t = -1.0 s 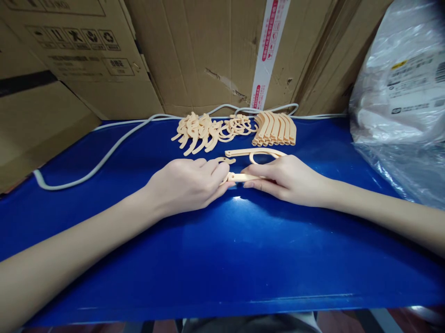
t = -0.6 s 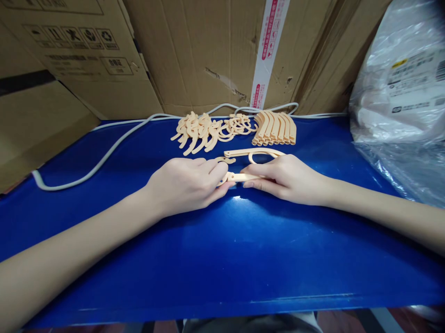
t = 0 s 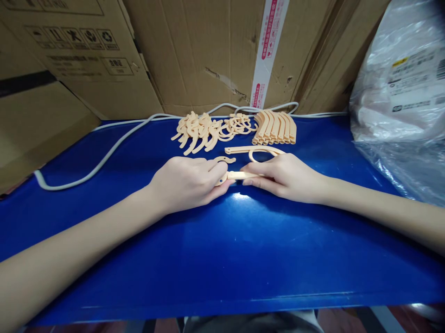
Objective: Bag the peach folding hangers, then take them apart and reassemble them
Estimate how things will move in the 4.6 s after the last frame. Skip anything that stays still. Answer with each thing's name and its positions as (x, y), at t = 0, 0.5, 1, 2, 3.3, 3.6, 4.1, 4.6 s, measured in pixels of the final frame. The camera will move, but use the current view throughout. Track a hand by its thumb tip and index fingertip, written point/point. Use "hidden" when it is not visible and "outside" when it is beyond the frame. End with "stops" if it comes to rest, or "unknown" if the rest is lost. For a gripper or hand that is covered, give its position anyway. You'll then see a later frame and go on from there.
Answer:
peach folding hanger: (259, 159) (257, 156) (243, 158) (255, 169) (241, 166) (240, 168) (235, 175) (230, 181)
peach hanger end piece: (222, 179) hidden hidden (217, 187) (225, 169) (224, 164) (215, 168) (215, 172)
left hand: (233, 178)/(213, 180) (237, 180)/(220, 180) (225, 175)/(217, 176) (223, 178)/(234, 178) (223, 173)/(227, 165) (211, 166)/(206, 172) (222, 165)/(216, 161) (227, 178)/(217, 155)
right hand: (245, 183)/(244, 184) (245, 183)/(237, 182) (257, 158)/(256, 163) (255, 157)/(248, 157) (255, 165)/(244, 162) (253, 172)/(241, 167) (251, 193)/(237, 174) (252, 206)/(232, 182)

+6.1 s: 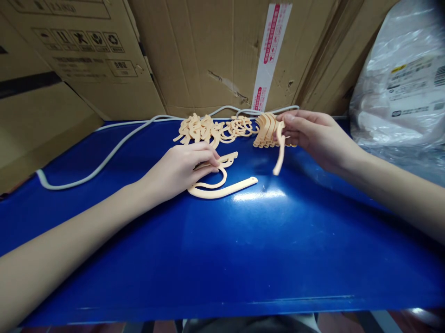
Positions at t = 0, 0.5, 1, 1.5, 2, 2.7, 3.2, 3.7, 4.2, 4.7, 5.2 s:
peach folding hanger: (214, 179) (213, 176) (217, 175) (224, 171) (230, 166) (233, 171) (233, 173) (218, 182) (219, 191) (224, 199) (223, 192)
peach hanger end piece: (281, 148) (263, 169) (260, 159) (254, 163) (257, 166) (262, 175) (264, 178) (267, 185) (240, 188) (236, 204) hidden
left hand: (220, 167)/(217, 172) (216, 165)/(221, 168) (230, 180)/(231, 172) (235, 181)/(226, 186) (233, 178)/(243, 169) (233, 181)/(244, 172) (237, 184)/(239, 187) (224, 179)/(234, 160) (227, 176)/(232, 164) (230, 179)/(233, 168) (230, 182)/(232, 166)
right hand: (282, 118)/(274, 123) (256, 177)/(244, 170) (261, 161)/(257, 164) (255, 165)/(254, 168) (250, 172)/(250, 178) (252, 176)/(250, 173) (253, 180)/(252, 177) (257, 196)/(259, 190) (258, 206)/(243, 209) (249, 229)/(256, 225) (250, 212)/(235, 205)

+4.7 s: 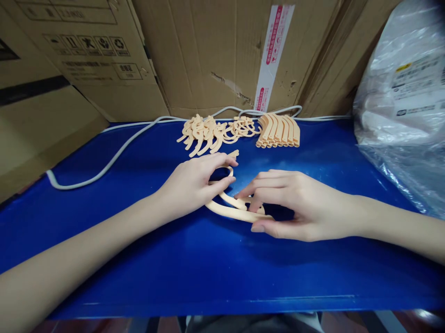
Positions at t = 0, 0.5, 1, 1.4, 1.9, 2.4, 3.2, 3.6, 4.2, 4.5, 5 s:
peach folding hanger: (228, 198) (227, 191) (228, 185) (234, 185) (234, 185) (236, 184) (244, 181) (241, 166) (242, 168) (242, 169) (235, 171)
left hand: (234, 179)/(237, 168) (233, 182)/(236, 166) (230, 174)/(233, 166) (218, 170)/(234, 171) (220, 169)/(236, 170) (218, 172)/(234, 160) (235, 197)/(241, 160) (233, 184)/(240, 147) (235, 200)/(244, 144) (235, 196)/(242, 146) (228, 192)/(229, 154)
right hand: (253, 227)/(260, 223) (254, 211)/(238, 204) (256, 191)/(247, 193) (260, 173)/(251, 175) (261, 170)/(252, 167) (256, 175)/(252, 170) (253, 206)/(243, 166) (258, 161)/(270, 173) (257, 168)/(265, 177) (257, 169)/(264, 177) (258, 161)/(257, 176)

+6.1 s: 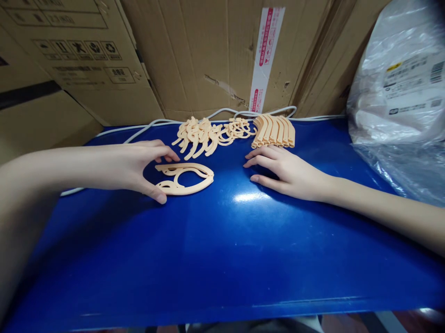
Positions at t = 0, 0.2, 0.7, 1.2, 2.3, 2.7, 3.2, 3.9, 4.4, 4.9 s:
peach folding hanger: (184, 179) (184, 178) (185, 168) (186, 167) (185, 167) (177, 162) stops
pair of peach hanger arms: hidden hidden hidden hidden hidden hidden (288, 130) (288, 130) (292, 132) (266, 155)
left hand: (169, 194)/(177, 162) (163, 189)/(166, 165) (169, 179)/(168, 157) (173, 176)/(171, 155) (169, 173)/(170, 150) (224, 184)/(229, 156) (237, 210)/(243, 188) (234, 205)/(238, 187) (234, 206)/(239, 187) (235, 189)/(235, 162)
right hand: (252, 179)/(245, 169) (253, 178)/(245, 170) (252, 179)/(244, 171) (253, 179)/(244, 171) (253, 178)/(245, 170) (267, 134)/(266, 134) (273, 113)/(287, 109) (281, 120)/(291, 113) (285, 122)/(291, 114) (263, 160)/(269, 162)

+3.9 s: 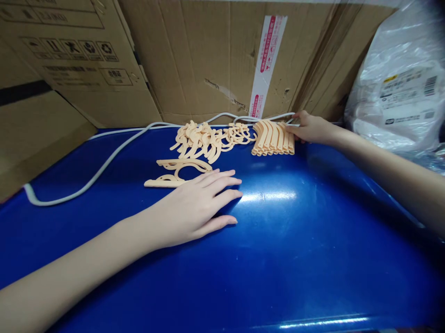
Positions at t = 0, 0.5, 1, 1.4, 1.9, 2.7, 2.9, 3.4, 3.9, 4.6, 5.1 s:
pair of peach hanger arms: (289, 138) (293, 139) (269, 166) (248, 201) (258, 213) (262, 218) stops
peach hanger hook: hidden hidden hidden hidden hidden (236, 131) (234, 132) (235, 119) (247, 66) (266, 181) (269, 186)
left hand: (237, 220)/(241, 199) (238, 221)/(241, 199) (239, 204)/(238, 175) (238, 207)/(226, 205) (240, 222)/(230, 215) (235, 224)/(226, 218) (236, 224)/(227, 218) (236, 224)/(227, 217) (250, 234)/(230, 215) (206, 151)/(190, 157) (205, 156)/(190, 159)
right hand: (282, 128)/(291, 120) (286, 129)/(292, 122) (266, 172)/(271, 174) (249, 210)/(249, 204) (265, 223)/(267, 217) (235, 133)/(238, 133) (235, 135)/(237, 137) (238, 115)/(237, 119) (263, 78)/(259, 86) (291, 184)/(290, 193) (262, 150)/(256, 150)

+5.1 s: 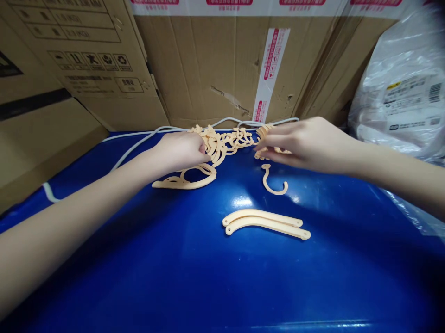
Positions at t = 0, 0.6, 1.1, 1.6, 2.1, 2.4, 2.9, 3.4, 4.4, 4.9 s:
peach hanger end piece: hidden hidden (200, 139) (221, 130) (250, 172) (248, 179) stops
peach hanger end piece: hidden hidden (218, 131) (237, 123) (290, 118) (291, 146) (275, 152) (258, 148) (246, 173) (246, 176)
left hand: (210, 160)/(196, 162) (206, 155)/(197, 156) (202, 148)/(195, 150) (210, 135)/(200, 140) (232, 175)/(220, 182) (233, 183)/(219, 186) (228, 159)/(217, 163) (240, 144)/(225, 163) (232, 180)/(222, 193) (230, 188)/(228, 187)
right hand: (265, 155)/(259, 154) (219, 130)/(213, 132) (217, 127)/(215, 129) (242, 118)/(231, 123) (301, 116)/(301, 119) (304, 125)/(302, 131) (274, 144)/(264, 140) (262, 158)/(264, 158) (256, 167)/(252, 164) (256, 177)/(252, 172)

